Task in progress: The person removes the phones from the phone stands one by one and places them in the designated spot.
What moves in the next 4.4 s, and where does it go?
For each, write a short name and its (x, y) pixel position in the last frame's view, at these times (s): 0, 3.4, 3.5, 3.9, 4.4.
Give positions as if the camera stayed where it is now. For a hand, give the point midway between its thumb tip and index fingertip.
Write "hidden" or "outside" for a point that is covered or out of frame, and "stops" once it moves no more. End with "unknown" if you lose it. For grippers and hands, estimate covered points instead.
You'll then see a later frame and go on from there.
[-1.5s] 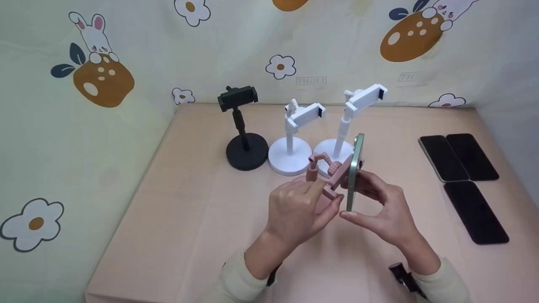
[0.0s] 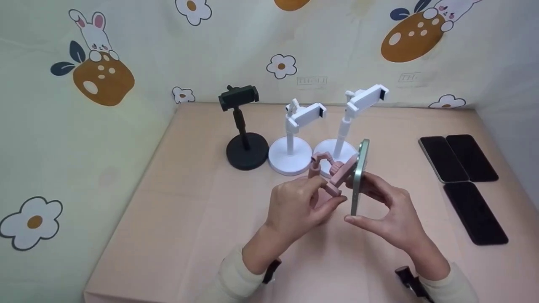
green-edged smartphone: (360, 178) hidden (503, 211) stops
left hand: (335, 195) (300, 195) (299, 195) (297, 195) (295, 197)

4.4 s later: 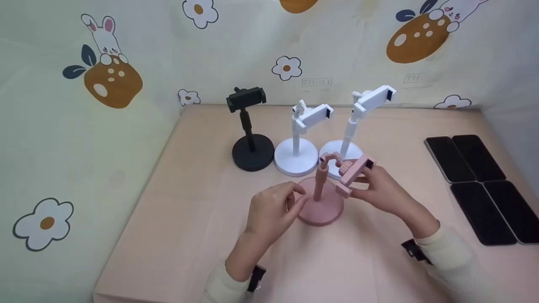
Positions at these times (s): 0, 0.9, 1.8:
right hand: (337, 179) (318, 174) unknown

